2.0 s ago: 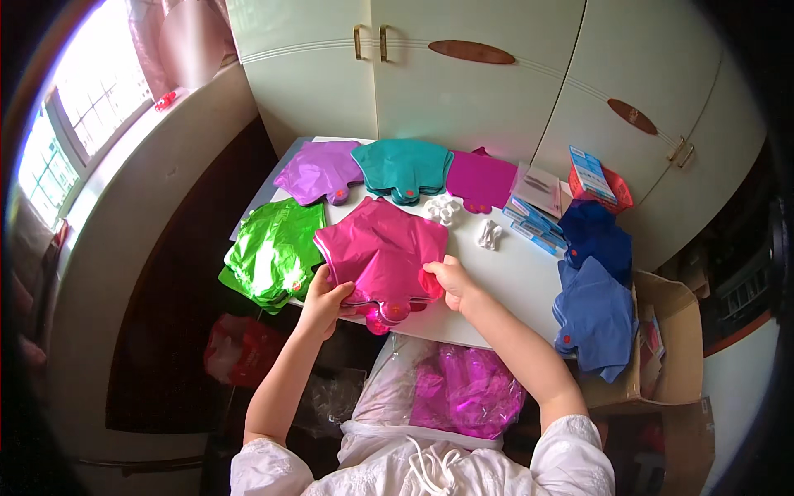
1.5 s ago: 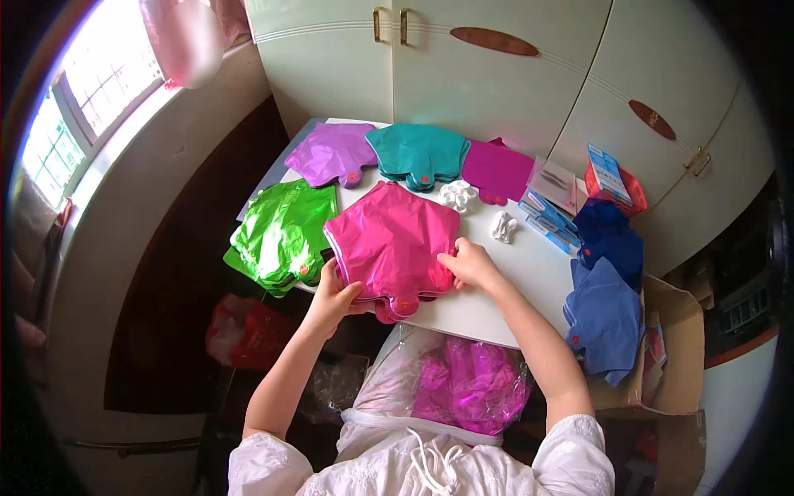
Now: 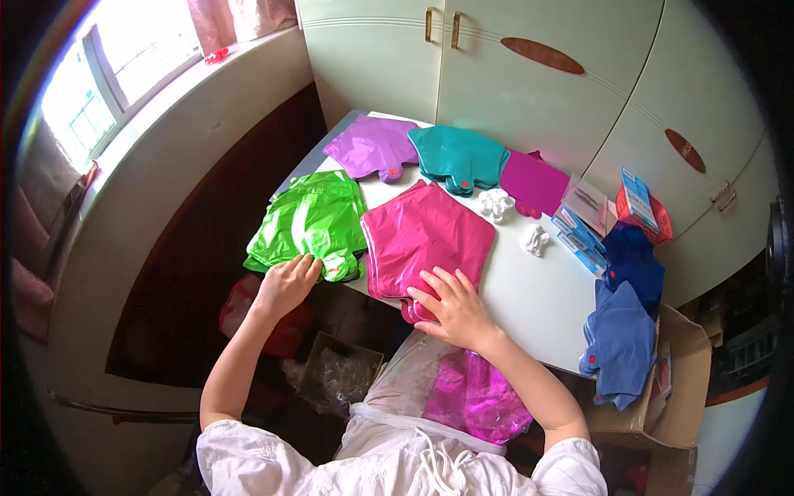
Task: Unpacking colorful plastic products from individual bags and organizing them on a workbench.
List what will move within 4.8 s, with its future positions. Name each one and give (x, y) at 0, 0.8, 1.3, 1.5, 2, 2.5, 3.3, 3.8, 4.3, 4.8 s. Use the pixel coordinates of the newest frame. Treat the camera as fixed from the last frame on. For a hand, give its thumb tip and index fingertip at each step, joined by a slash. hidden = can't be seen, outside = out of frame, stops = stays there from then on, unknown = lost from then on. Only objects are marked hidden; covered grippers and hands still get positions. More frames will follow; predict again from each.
stack of magenta star foil balloons: (478, 397) (478, 397) (478, 397) (478, 397) (478, 397) (478, 397) (497, 397) (496, 401) (492, 392) (487, 391)
empty clear plastic bag: (416, 374) (416, 374) (416, 374) (416, 374) (433, 374) (443, 389) (344, 386) (345, 373) (338, 374) hidden
clear plastic balloon packaging bag: (481, 398) (481, 398) (481, 398) (481, 398) (481, 398) (481, 398) (502, 398) (501, 402) (496, 392) (485, 391)
left hand: (310, 272)/(315, 261) (311, 265)/(320, 249) (305, 287)/(318, 248) (320, 291)/(327, 254) (418, 384)/(422, 351) (419, 420)/(431, 363) (355, 396)/(353, 391) (349, 381)/(348, 380) (345, 383)/(334, 373) (362, 362)/(366, 360)

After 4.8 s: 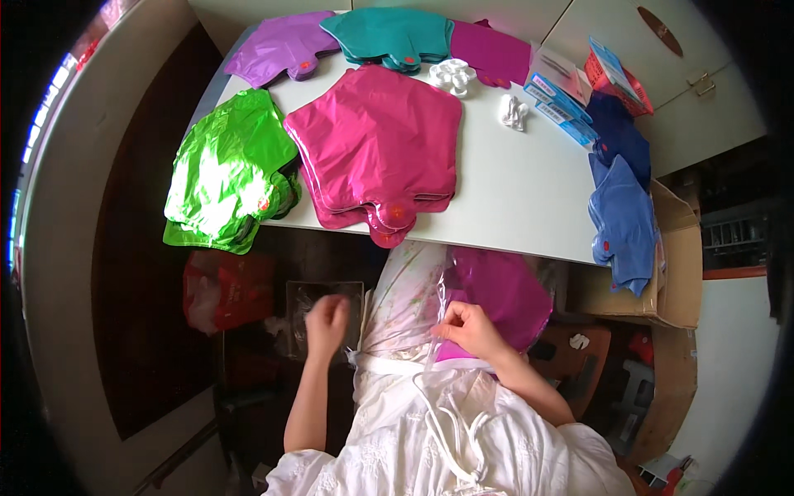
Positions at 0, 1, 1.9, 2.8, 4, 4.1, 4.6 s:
stack of magenta star foil balloons: (496, 301) (482, 295) (460, 289) (437, 295) (423, 300) (405, 303) (333, 355)
clear plastic balloon packaging bag: (494, 301) (477, 297) (450, 292) (442, 297) (437, 300) (430, 302) (433, 311)
left hand: (341, 303)/(345, 300) (402, 305)/(417, 301) (400, 320)/(400, 318) (345, 328)/(345, 320) (385, 304)/(386, 303) (363, 308)/(362, 303) (280, 357)/(274, 337)
right hand: (432, 328)/(444, 329) (424, 265)/(426, 276) (416, 326)/(429, 332) (419, 332)/(423, 324) (477, 269)/(491, 242) (472, 270)/(487, 245) (493, 288)/(494, 286)

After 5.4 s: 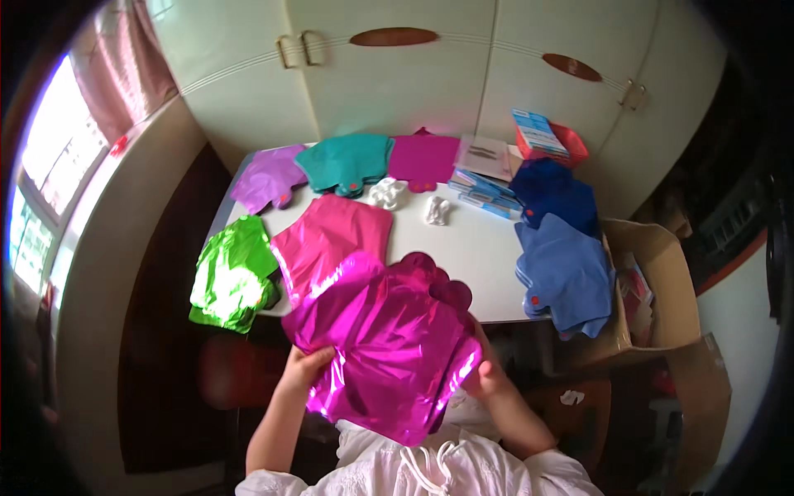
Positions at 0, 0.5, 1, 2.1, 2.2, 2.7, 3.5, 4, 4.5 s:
stack of magenta star foil balloons: (385, 345) (408, 374) (407, 372) (432, 171) (442, 130) (423, 137) (404, 143) (415, 147) (439, 144)
left hand: (334, 351)/(333, 333) (373, 396)/(376, 375) (375, 394)/(376, 371) (373, 165)/(376, 148) (383, 118)/(383, 116) (388, 126)/(406, 140) (378, 156)/(379, 148) (393, 158)/(394, 149) (411, 151)/(414, 152)
right hand: (489, 367)/(456, 307) (456, 373)/(457, 345) (444, 386)/(445, 362) (496, 136)/(485, 121) (498, 89)/(494, 86) (418, 157)/(417, 155) (462, 155)/(453, 152) (475, 160)/(470, 156) (484, 161)/(483, 156)

